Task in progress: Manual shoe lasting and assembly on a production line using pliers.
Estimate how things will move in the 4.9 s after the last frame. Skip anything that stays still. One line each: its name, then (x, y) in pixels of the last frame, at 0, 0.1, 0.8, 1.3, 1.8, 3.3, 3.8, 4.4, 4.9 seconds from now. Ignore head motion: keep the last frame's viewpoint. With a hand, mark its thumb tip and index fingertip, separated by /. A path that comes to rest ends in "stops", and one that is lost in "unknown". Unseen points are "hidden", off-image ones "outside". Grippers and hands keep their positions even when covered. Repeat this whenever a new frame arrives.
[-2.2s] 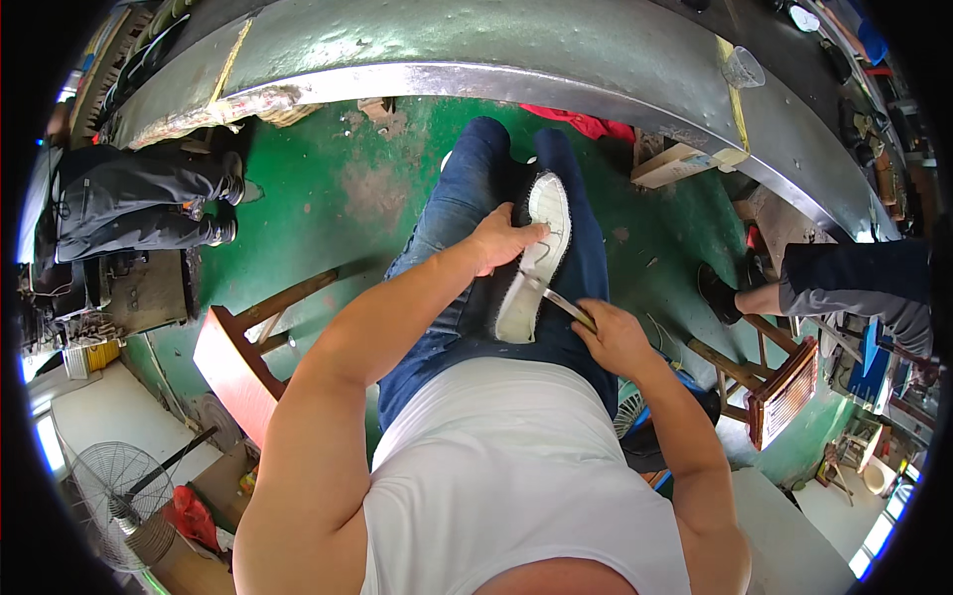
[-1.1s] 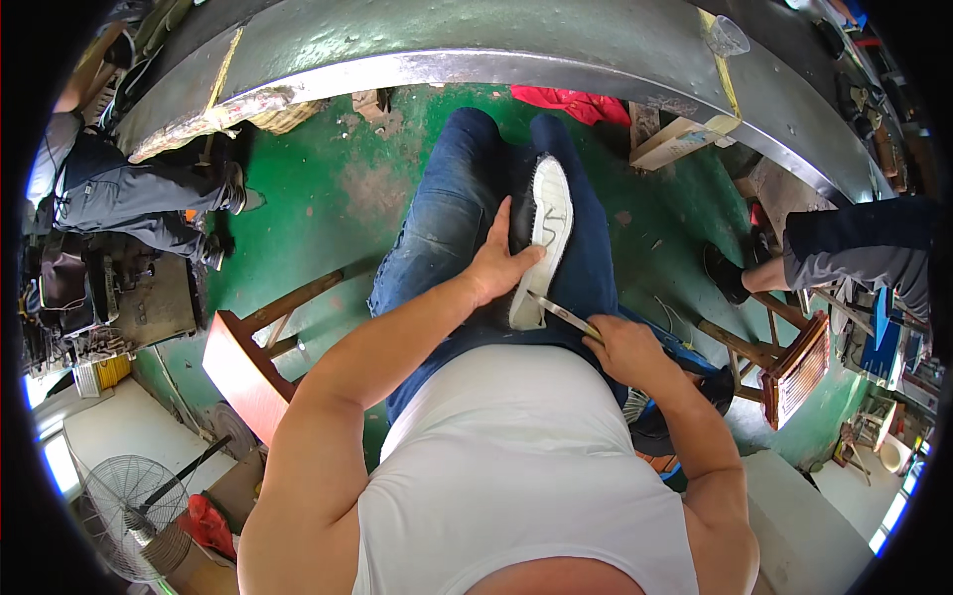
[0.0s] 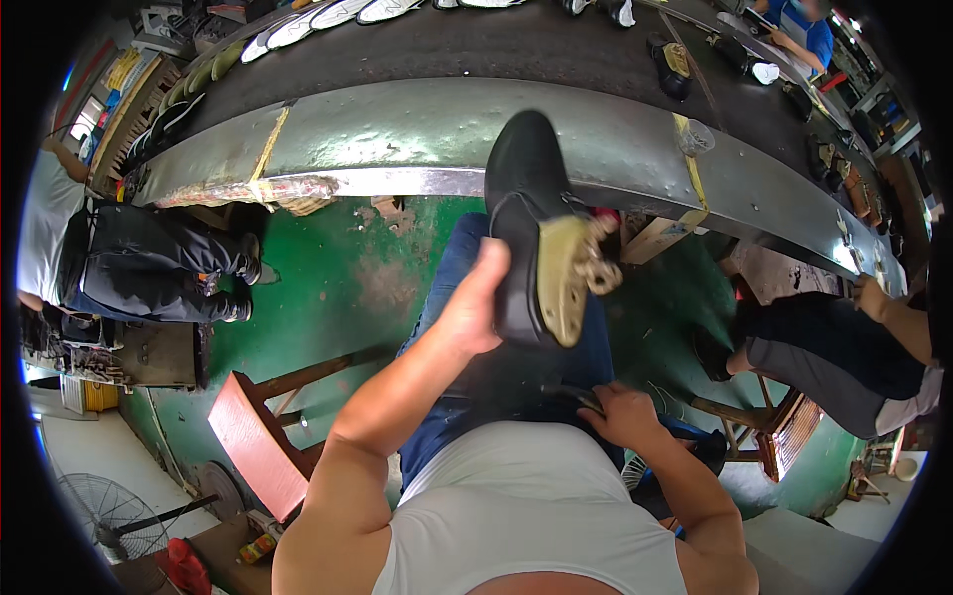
metal lasting pliers: (575, 394) (566, 393) (582, 404) (582, 404) (582, 404) (581, 397) (621, 351) (698, 318) (653, 398)
black shoe on last with white insole: (536, 231) (530, 229) (532, 225) (533, 222) (535, 212) (684, 89) stops
left hand: (493, 238)/(545, 240) (495, 215)/(553, 222) (491, 212)/(554, 211) (491, 212)/(551, 207) (489, 201)/(548, 197) (391, 349)/(381, 355) (370, 397)/(363, 400) (331, 320)/(334, 311) (361, 400)/(353, 390)
right hand: (583, 408)/(599, 397) (584, 408)/(598, 387) (553, 312)/(554, 293) (531, 303)/(548, 233) (524, 255)/(545, 218) (608, 416)/(604, 394) (622, 389)/(620, 386) (673, 341)/(676, 340) (655, 422)/(663, 411)

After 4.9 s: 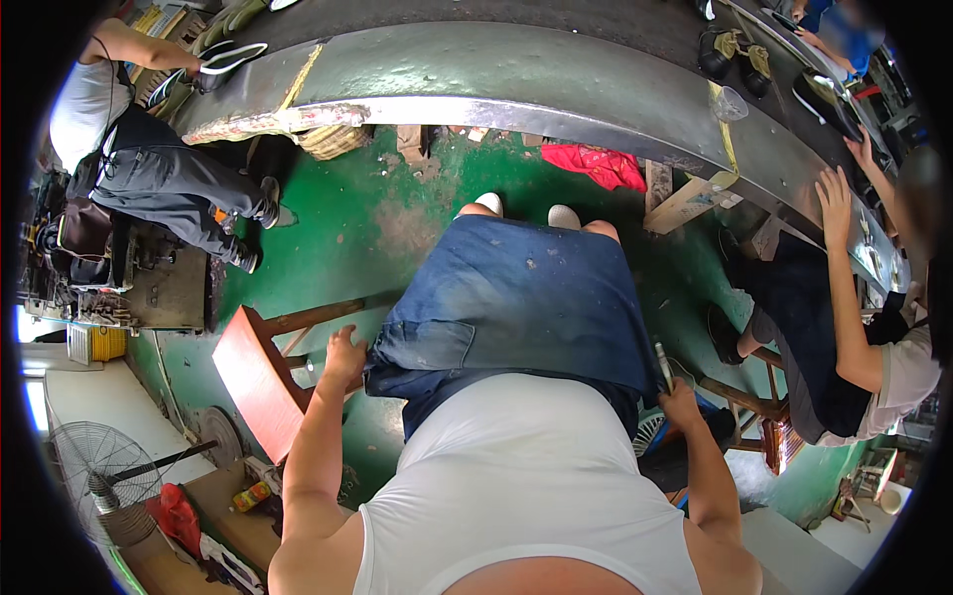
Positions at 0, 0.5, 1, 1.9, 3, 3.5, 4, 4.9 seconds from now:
metal lasting pliers: (664, 369) (672, 357) (614, 369) (661, 406) (651, 323) (600, 52) (603, 95) (597, 93)
left hand: (370, 340)/(363, 330) (468, 380)/(465, 376) (462, 385)/(466, 377) (422, 418)/(421, 404) (417, 340)/(428, 330) (504, 23)/(501, 27) outside outside
right hand: (664, 393)/(673, 382) (676, 387)/(688, 371) (612, 404)/(618, 386) (635, 448)/(642, 431) (655, 367)/(660, 349) (611, 74)/(624, 58) (615, 87)/(619, 60) (607, 83)/(609, 58)

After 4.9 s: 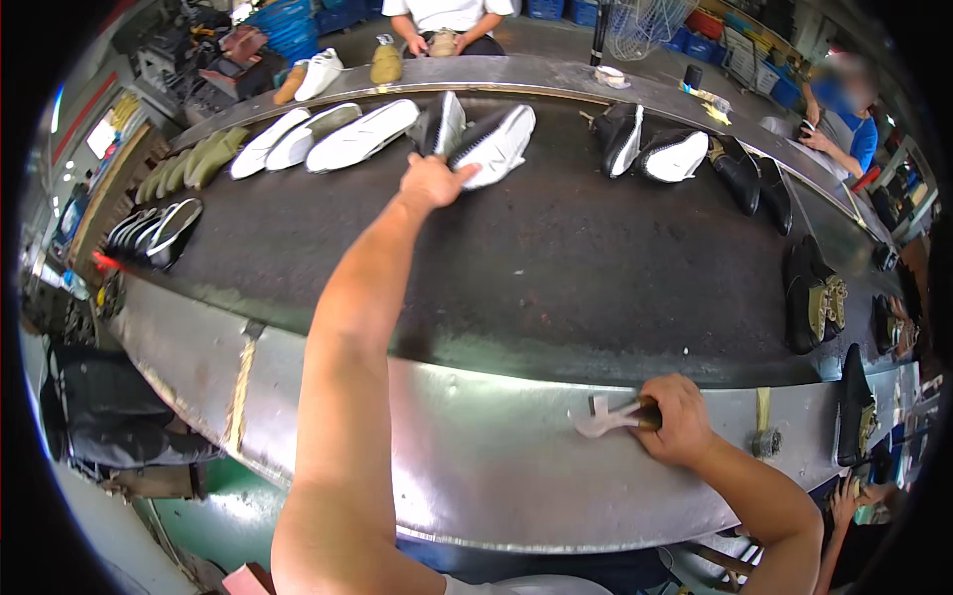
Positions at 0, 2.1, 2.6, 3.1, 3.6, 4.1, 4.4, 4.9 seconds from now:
metal lasting pliers: (619, 416) outside outside outside (549, 592) (567, 590) (598, 592) outside
black shoe on last with white insole: (439, 128) outside outside outside outside outside outside outside
black shoe on last with white insole: (493, 146) (326, 426) stops
left hand: (478, 169)/(439, 163) outside/(502, 571) (500, 591)/(500, 567) (501, 588)/(498, 564) (498, 590)/(487, 555) outside/(508, 565) outside/(543, 576) outside/(539, 579)
right hand: (636, 423)/(646, 397) outside outside outside outside outside/(565, 593) outside outside

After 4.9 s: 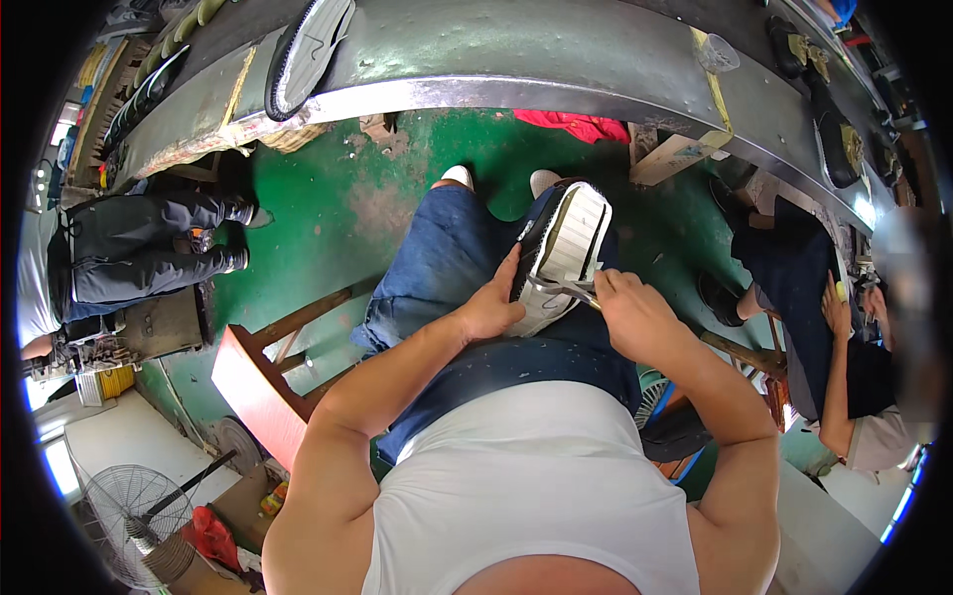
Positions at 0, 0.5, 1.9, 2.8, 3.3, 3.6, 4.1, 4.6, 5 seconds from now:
metal lasting pliers: (570, 292) (555, 289) (583, 275) (584, 272) (559, 262) (563, 258) (596, 241) (557, 225) (572, 291)
black shoe on last with white insole: (558, 256) (544, 242) (550, 250) (547, 251) (537, 249) stops
left hand: (518, 306)/(520, 243) (499, 243)/(505, 239) (528, 301)/(511, 237) (526, 250)/(513, 256) (512, 221)/(534, 224) (535, 225)/(525, 203) (537, 234)/(549, 212) (541, 237)/(520, 206) (544, 235)/(539, 224)
right hand: (605, 309)/(601, 278) (574, 316)/(575, 291) (581, 295)/(591, 284) (602, 304)/(599, 272) (566, 290)/(577, 284) (564, 291)/(560, 295) (598, 254)/(591, 272) (573, 243)/(583, 259) (596, 316)/(592, 293)

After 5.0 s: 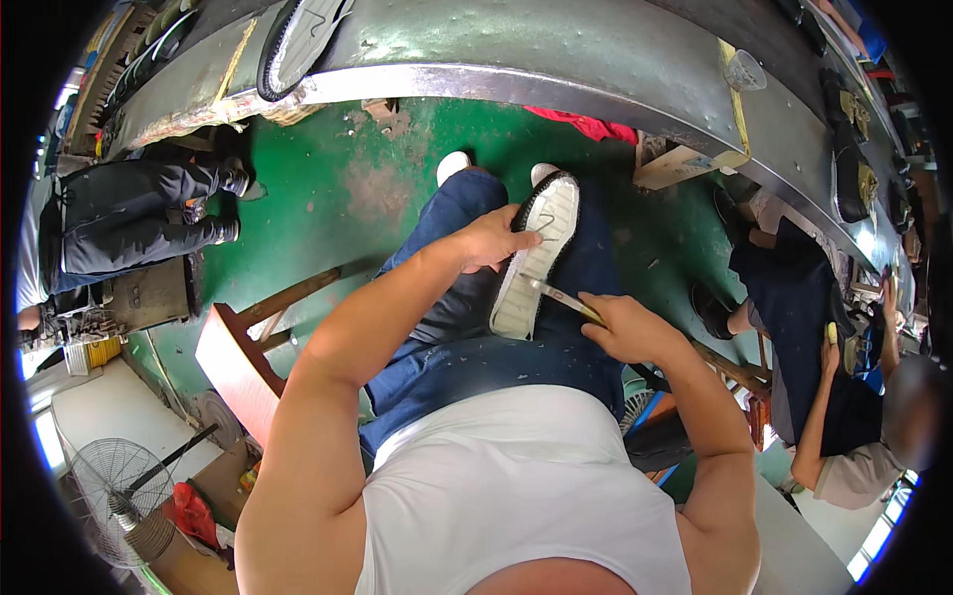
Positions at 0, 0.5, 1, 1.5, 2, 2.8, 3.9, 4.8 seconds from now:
metal lasting pliers: (564, 299) (543, 299) (548, 314) (554, 334) (579, 228) (600, 259) (609, 237) (611, 212)
black shoe on last with white insole: (535, 254) (533, 261) (541, 259) (544, 261) (540, 257) outside outside outside
black shoe on last with white insole: (301, 37) (301, 37) (301, 37) (301, 37) (301, 37) hidden (477, 239) (507, 278)
left hand: (540, 238)/(536, 225) (536, 248)/(527, 231) (539, 271)/(523, 225) (534, 283)/(514, 230) (529, 310)/(507, 245) outside (524, 206)/(553, 147) (534, 238)/(572, 221)
right hand: (586, 327)/(585, 302) (574, 326)/(578, 310) (571, 340)/(576, 325) (573, 357)/(582, 349) (586, 234)/(583, 251) (607, 268)/(588, 285) (589, 259)/(591, 262) (599, 250)/(604, 236)

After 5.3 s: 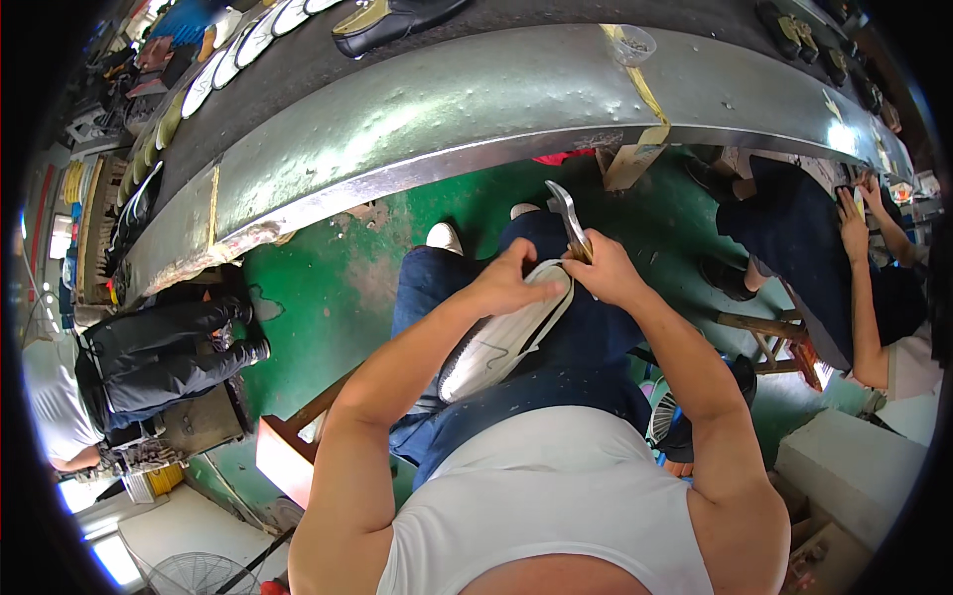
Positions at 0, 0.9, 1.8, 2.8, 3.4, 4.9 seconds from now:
metal lasting pliers: (573, 228) (473, 312) (462, 271) (559, 277) (530, 314) (541, 261)
black shoe on last with white insole: (505, 330) (442, 331) (443, 318) (498, 306) (517, 307) (517, 299)
left hand: (548, 271)/(538, 247) (410, 298)/(404, 262) (408, 272)/(404, 249) (478, 328)/(491, 286) (490, 319)/(499, 289) (505, 327)/(487, 295)
right hand: (569, 262)/(578, 251) (484, 348)/(478, 337) (474, 307)/(480, 306) (555, 320)/(559, 307) (565, 324)/(557, 300) (548, 280)/(562, 282)

